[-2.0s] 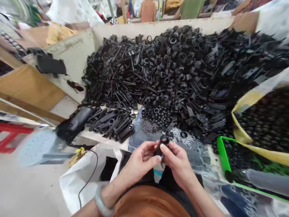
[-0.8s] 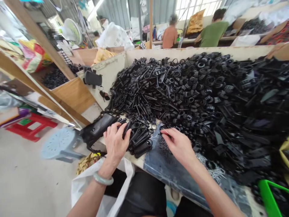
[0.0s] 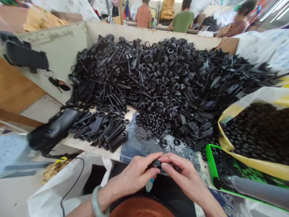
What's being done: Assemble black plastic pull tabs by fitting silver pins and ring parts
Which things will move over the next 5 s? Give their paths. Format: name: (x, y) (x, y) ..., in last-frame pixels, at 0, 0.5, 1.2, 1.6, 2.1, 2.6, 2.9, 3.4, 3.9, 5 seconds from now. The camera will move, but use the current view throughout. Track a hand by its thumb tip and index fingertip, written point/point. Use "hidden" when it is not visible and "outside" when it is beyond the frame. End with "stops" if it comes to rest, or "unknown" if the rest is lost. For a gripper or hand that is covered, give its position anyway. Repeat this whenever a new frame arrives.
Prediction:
black plastic pull tab with loop end: (154, 165) (146, 158) (151, 167) (148, 168) (149, 167) (149, 172) (149, 173) (155, 173) (156, 175) (152, 169)
black plastic ring: (177, 142) (177, 142) (156, 156) (154, 158) (154, 160) (154, 165) (154, 167) (157, 169) (159, 171) hidden
thin silver pin tool: hidden hidden hidden hidden hidden hidden hidden (171, 190) hidden (167, 158)
left hand: (157, 167)/(163, 154) (149, 147)/(154, 150) (154, 157)/(160, 156) (154, 159)/(158, 160) (154, 162)/(158, 163) (156, 166)/(159, 173) (156, 167)/(159, 177) (160, 175)/(159, 179) (164, 178)/(162, 181) (143, 167)/(154, 155)
right hand: (163, 163)/(159, 164) (184, 138)/(181, 139) (161, 161)/(159, 156) (158, 159)/(155, 155) (159, 160)/(155, 158) (161, 165)/(154, 165) (162, 167)/(155, 167) (166, 170)/(157, 167) (168, 175)/(161, 171) (155, 163)/(152, 158)

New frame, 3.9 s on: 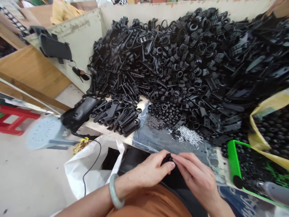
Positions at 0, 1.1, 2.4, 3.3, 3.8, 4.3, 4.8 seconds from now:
black plastic pull tab with loop end: (167, 160) (162, 155) (156, 156) (155, 138) (149, 139) (149, 140) (152, 140)
black plastic ring: (169, 158) hidden (158, 152) (158, 134) (150, 135) (151, 136) (154, 137)
thin silver pin tool: hidden (179, 147) (174, 150) (179, 138) (177, 135) (172, 136) (177, 146)
left hand: (174, 164)/(172, 167) (154, 152)/(165, 143) (165, 163)/(165, 157) (160, 137)/(158, 143) (162, 140)/(156, 143) (162, 142)/(157, 144) (165, 141)/(159, 144)
right hand: (179, 162)/(172, 157) (166, 149)/(163, 145) (162, 153)/(156, 146) (177, 136)/(175, 140) (177, 137)/(177, 140) (171, 137)/(171, 141) (178, 145)/(174, 146)

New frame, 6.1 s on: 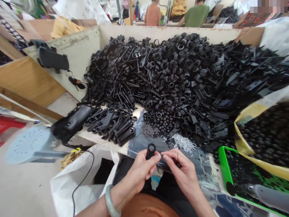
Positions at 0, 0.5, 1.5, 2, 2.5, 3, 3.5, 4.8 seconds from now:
black plastic pull tab with loop end: (150, 153) (150, 152) (155, 165) (155, 163) (156, 158) (158, 159) (159, 158) (157, 156)
black plastic ring: (152, 148) (151, 148) (156, 154) (157, 154) (159, 152) (160, 154) (161, 154) (158, 153)
thin silver pin tool: (177, 158) (179, 158) (172, 164) (168, 167) (166, 172) (167, 174) (165, 176) (161, 158)
left hand: (164, 153)/(158, 157) (163, 156)/(159, 159) (158, 168)/(161, 162) (158, 170)/(160, 163) (161, 166)/(162, 164) (160, 168)/(162, 167) (161, 161)/(162, 165) (160, 156)/(160, 162)
right hand: (165, 156)/(162, 156) (163, 158)/(162, 158) (164, 161)/(162, 158) (163, 160)/(161, 158) (168, 161)/(160, 158) (168, 163)/(160, 160) (166, 163)/(160, 160) (175, 167)/(163, 158)

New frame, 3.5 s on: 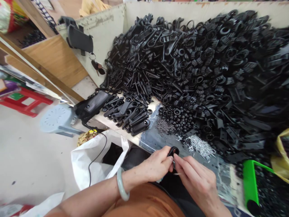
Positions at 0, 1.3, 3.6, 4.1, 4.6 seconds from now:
black plastic pull tab with loop end: (173, 156) (169, 152) (168, 153) (170, 145) (170, 151)
black plastic ring: (175, 151) (172, 150) (171, 150) (172, 142) (173, 143)
thin silver pin tool: (177, 174) (175, 155) hidden (178, 157) hidden
left hand: (174, 158)/(174, 162) (174, 153)/(172, 159) (172, 156)/(172, 158) (165, 146)/(166, 138) (175, 149)/(173, 146)
right hand: (180, 162)/(173, 157) (189, 168)/(176, 156) (182, 162)/(178, 166) (196, 179)/(182, 159) (198, 133)/(200, 126)

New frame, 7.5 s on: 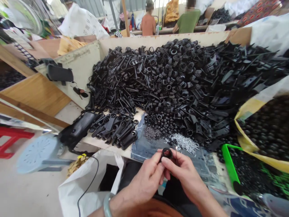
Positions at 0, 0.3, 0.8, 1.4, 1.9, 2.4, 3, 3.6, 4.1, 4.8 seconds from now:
black plastic pull tab with loop end: (164, 158) (136, 137) (115, 128) hidden hidden hidden hidden hidden hidden hidden
black plastic ring: (167, 153) (139, 134) hidden hidden hidden hidden hidden hidden hidden hidden
flat black plastic plate: (163, 160) (135, 139) (115, 129) hidden hidden hidden hidden hidden hidden hidden
black plastic pull tab: hidden hidden hidden (147, 152) (111, 145) (119, 139) (117, 138) hidden hidden hidden
black plastic pull tab with loop end: hidden hidden hidden hidden hidden hidden hidden (115, 137) (156, 156) (158, 169)
black plastic ring: hidden hidden hidden hidden hidden hidden hidden hidden (192, 132) (162, 158)
thin silver pin tool: hidden hidden (135, 104) (158, 162) hidden hidden (129, 146) (161, 135) (188, 126) (180, 153)
left hand: (167, 160)/(172, 164) (134, 143)/(138, 135) (117, 125)/(116, 122) (146, 138)/(153, 150) (120, 140)/(118, 137) (120, 137)/(122, 134) (118, 135)/(119, 131) (118, 135)/(119, 130) (155, 148)/(164, 144) (161, 162)/(167, 164)
right hand: (163, 158)/(158, 156) (156, 149)/(155, 138) (135, 105)/(135, 105) (154, 148)/(149, 148) (183, 130)/(184, 125) (166, 137)/(165, 134) (134, 141)/(127, 138) (195, 135)/(191, 134) (185, 128)/(187, 125) (170, 165)/(166, 164)

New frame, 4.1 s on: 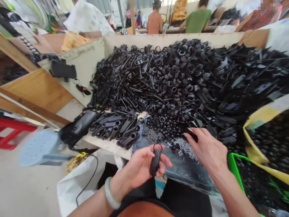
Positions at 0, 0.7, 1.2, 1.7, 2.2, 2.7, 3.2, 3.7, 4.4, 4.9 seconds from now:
black plastic pull tab with loop end: (156, 160) (157, 175) (161, 168) (163, 169) (163, 170) (165, 176) (162, 181) (160, 188) (160, 174) (158, 173)
black plastic ring: (194, 137) (162, 163) (162, 163) (164, 166) (163, 168) (166, 174) (162, 179) (163, 176) (161, 171) (158, 171)
thin silver pin tool: (190, 130) (180, 158) (170, 188) hidden hidden hidden hidden hidden (178, 173) hidden
left hand: (155, 152)/(164, 148) (161, 167)/(167, 170) (166, 167)/(168, 167) (165, 170)/(169, 168) (163, 172)/(169, 168) (168, 179)/(172, 175) (166, 182)/(171, 189) (160, 172)/(168, 177) (162, 171)/(166, 174) (160, 174)/(164, 171)
right hand: (187, 132)/(189, 129) (170, 171)/(165, 169) (172, 174)/(165, 169) (171, 173)/(168, 170) (172, 176)/(168, 175) (173, 182)/(168, 175) (170, 187)/(165, 180) (174, 185)/(168, 178) (165, 176)/(164, 160) (162, 177)/(158, 161)

